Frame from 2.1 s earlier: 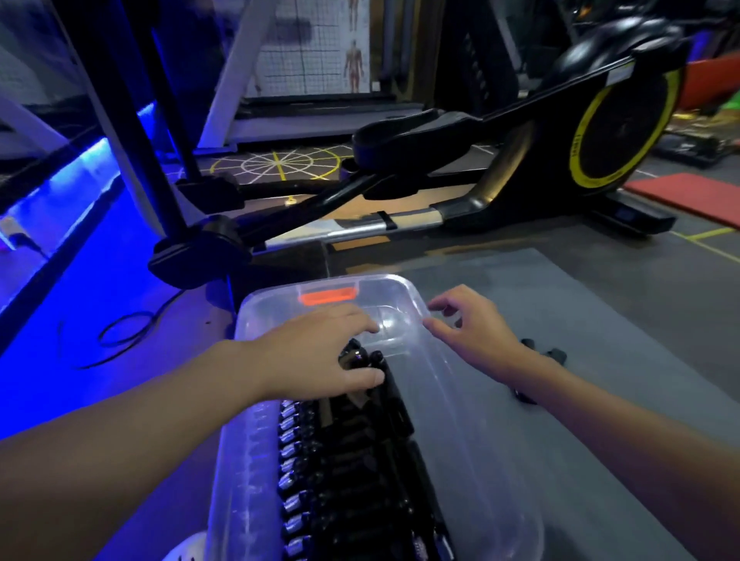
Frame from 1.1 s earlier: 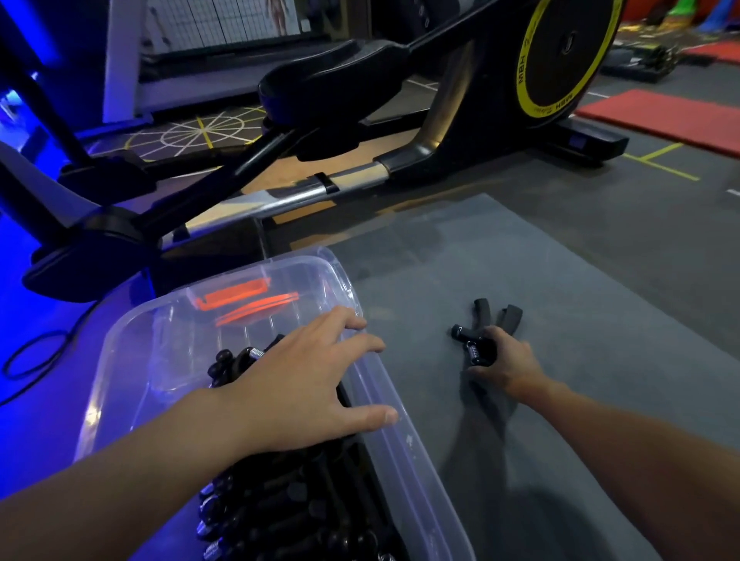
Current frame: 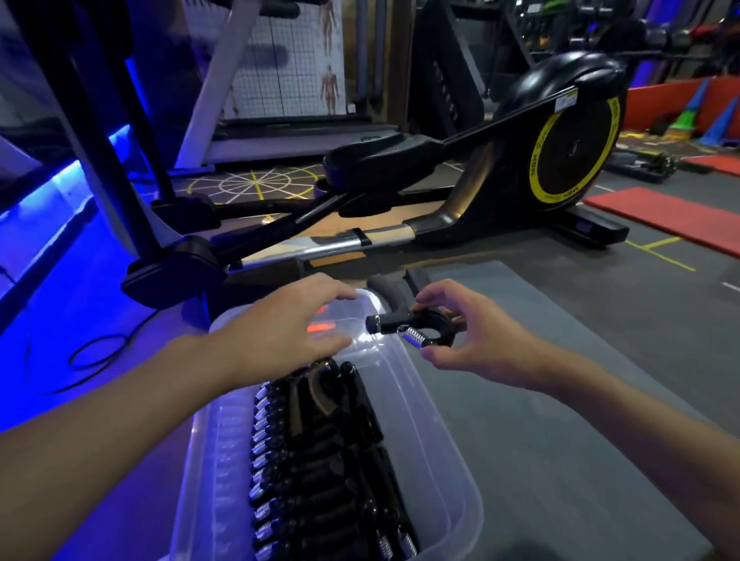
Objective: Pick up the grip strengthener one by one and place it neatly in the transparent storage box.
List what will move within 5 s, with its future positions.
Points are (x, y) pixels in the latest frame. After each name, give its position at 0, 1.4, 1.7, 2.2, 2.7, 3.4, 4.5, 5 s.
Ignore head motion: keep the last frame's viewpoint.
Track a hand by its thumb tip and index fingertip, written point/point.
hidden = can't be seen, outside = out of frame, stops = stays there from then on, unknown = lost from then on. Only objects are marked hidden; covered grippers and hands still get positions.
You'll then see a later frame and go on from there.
black grip strengthener: (410, 317) (322, 346) (315, 375) (305, 353) (303, 357) (315, 463) (324, 489) (325, 493)
left hand: (355, 336)/(362, 298) (299, 350)/(303, 313) (306, 373)/(313, 353) (291, 355)/(269, 364) (291, 358)/(253, 372) (250, 390)/(244, 394) (230, 416)/(223, 404) (233, 418)/(222, 407)
right hand: (422, 352)/(416, 305) (345, 343)/(332, 301) (346, 356)/(321, 317) (313, 393)/(319, 301) (305, 435)/(310, 323) (338, 521)/(323, 418) (338, 537)/(324, 438) (342, 532)/(323, 440)

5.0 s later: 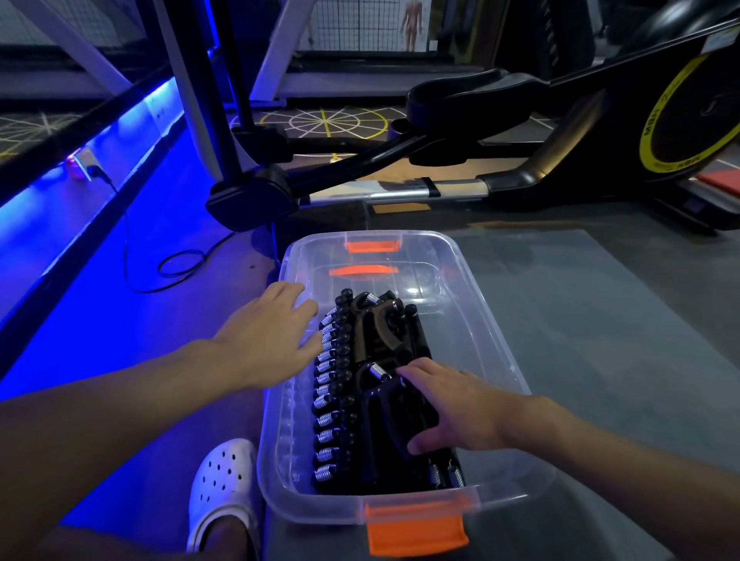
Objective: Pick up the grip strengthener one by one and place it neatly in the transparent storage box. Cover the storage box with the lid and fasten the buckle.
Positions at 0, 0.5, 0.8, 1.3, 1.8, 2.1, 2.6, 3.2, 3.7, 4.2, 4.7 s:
black grip strengthener: (384, 416) (388, 415) (378, 394) stops
clear lid with orange handle: (363, 273) (363, 273) (363, 273) (363, 273) (374, 266) (373, 269) (373, 267) (389, 240) (490, 253) (510, 296) (527, 282)
left hand: (318, 330)/(302, 321) (324, 325)/(310, 311) (365, 274)/(352, 259) (498, 283)/(482, 254) (494, 295)/(481, 244) (495, 295)/(481, 245) (493, 301)/(487, 259) (493, 302)/(483, 263) (492, 301)/(480, 268) (491, 300)/(483, 283) (487, 302)/(486, 284)
right hand: (405, 450)/(391, 369) (403, 432)/(394, 348) (436, 295)/(435, 273) (456, 296)/(454, 292) (435, 317)/(430, 303) (435, 309)/(433, 298) (435, 311)/(431, 303) (441, 293)/(444, 289) (497, 311)/(517, 316) (524, 376)/(511, 347) (521, 352)/(525, 336)

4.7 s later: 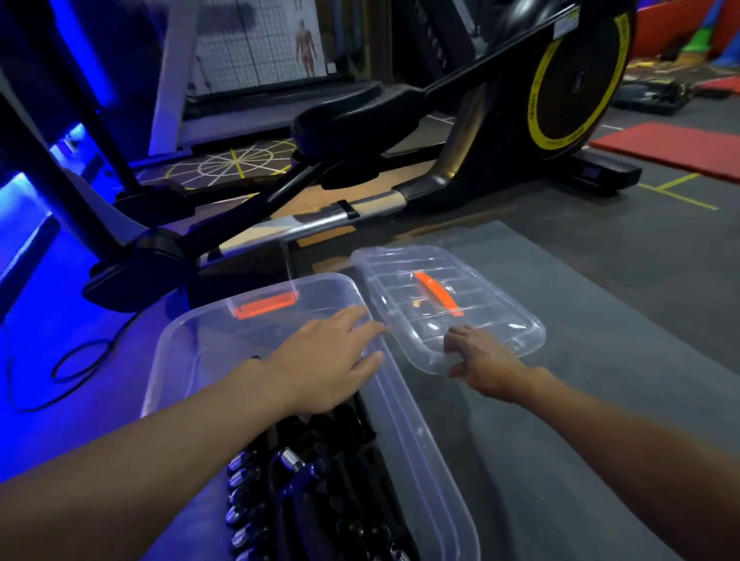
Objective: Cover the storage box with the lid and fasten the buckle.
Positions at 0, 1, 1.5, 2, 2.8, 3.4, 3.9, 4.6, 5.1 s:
clear lid with orange handle: (439, 301) (275, 420) (272, 442) (262, 460) (328, 416) (368, 376) (405, 339) (403, 334) (401, 332)
clear storage box with orange buckles: (306, 428) (306, 428) (306, 428) (306, 476) (342, 441) (365, 417) (394, 389) stops
left hand: (383, 350)/(386, 324) (166, 445)/(196, 366) (122, 499)/(164, 421) outside/(174, 455) outside/(329, 518) (405, 551)/(447, 460) (529, 464)/(527, 377) (501, 454)/(498, 365) (427, 387)/(423, 353)
right hand: (453, 376)/(452, 358) outside (382, 401)/(394, 356) (394, 406)/(410, 416) (425, 338)/(434, 348) (536, 335)/(553, 323) (549, 357)/(576, 360) (551, 344)/(554, 359) (560, 335)/(564, 348)

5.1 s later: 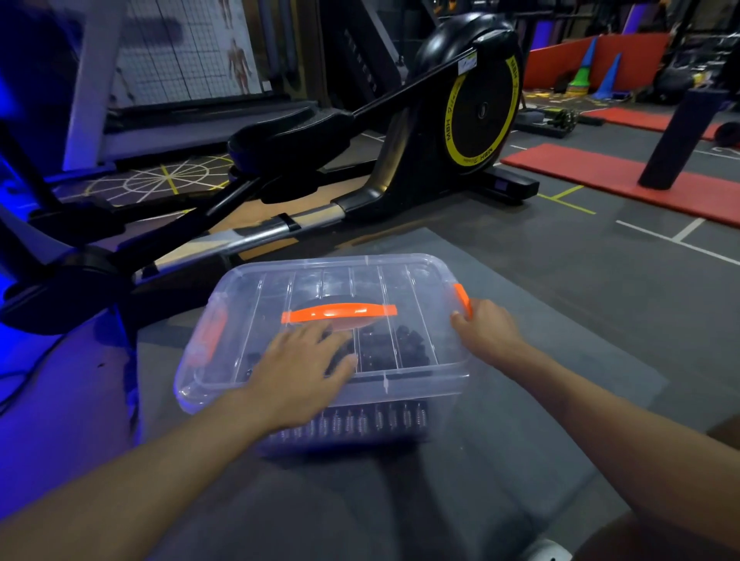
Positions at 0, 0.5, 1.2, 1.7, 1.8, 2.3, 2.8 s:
left hand: (354, 356)/(354, 334) (271, 344)/(273, 331) (212, 331)/(198, 356) (206, 335)/(207, 347) (207, 337)/(209, 346) (209, 339)/(208, 335) (256, 319)/(251, 300)
right hand: (462, 312)/(466, 323) (348, 323)/(351, 296) (212, 355)/(220, 324) (215, 343)/(214, 307) (222, 347)/(224, 307) (231, 346)/(238, 303) (327, 334)/(336, 289)

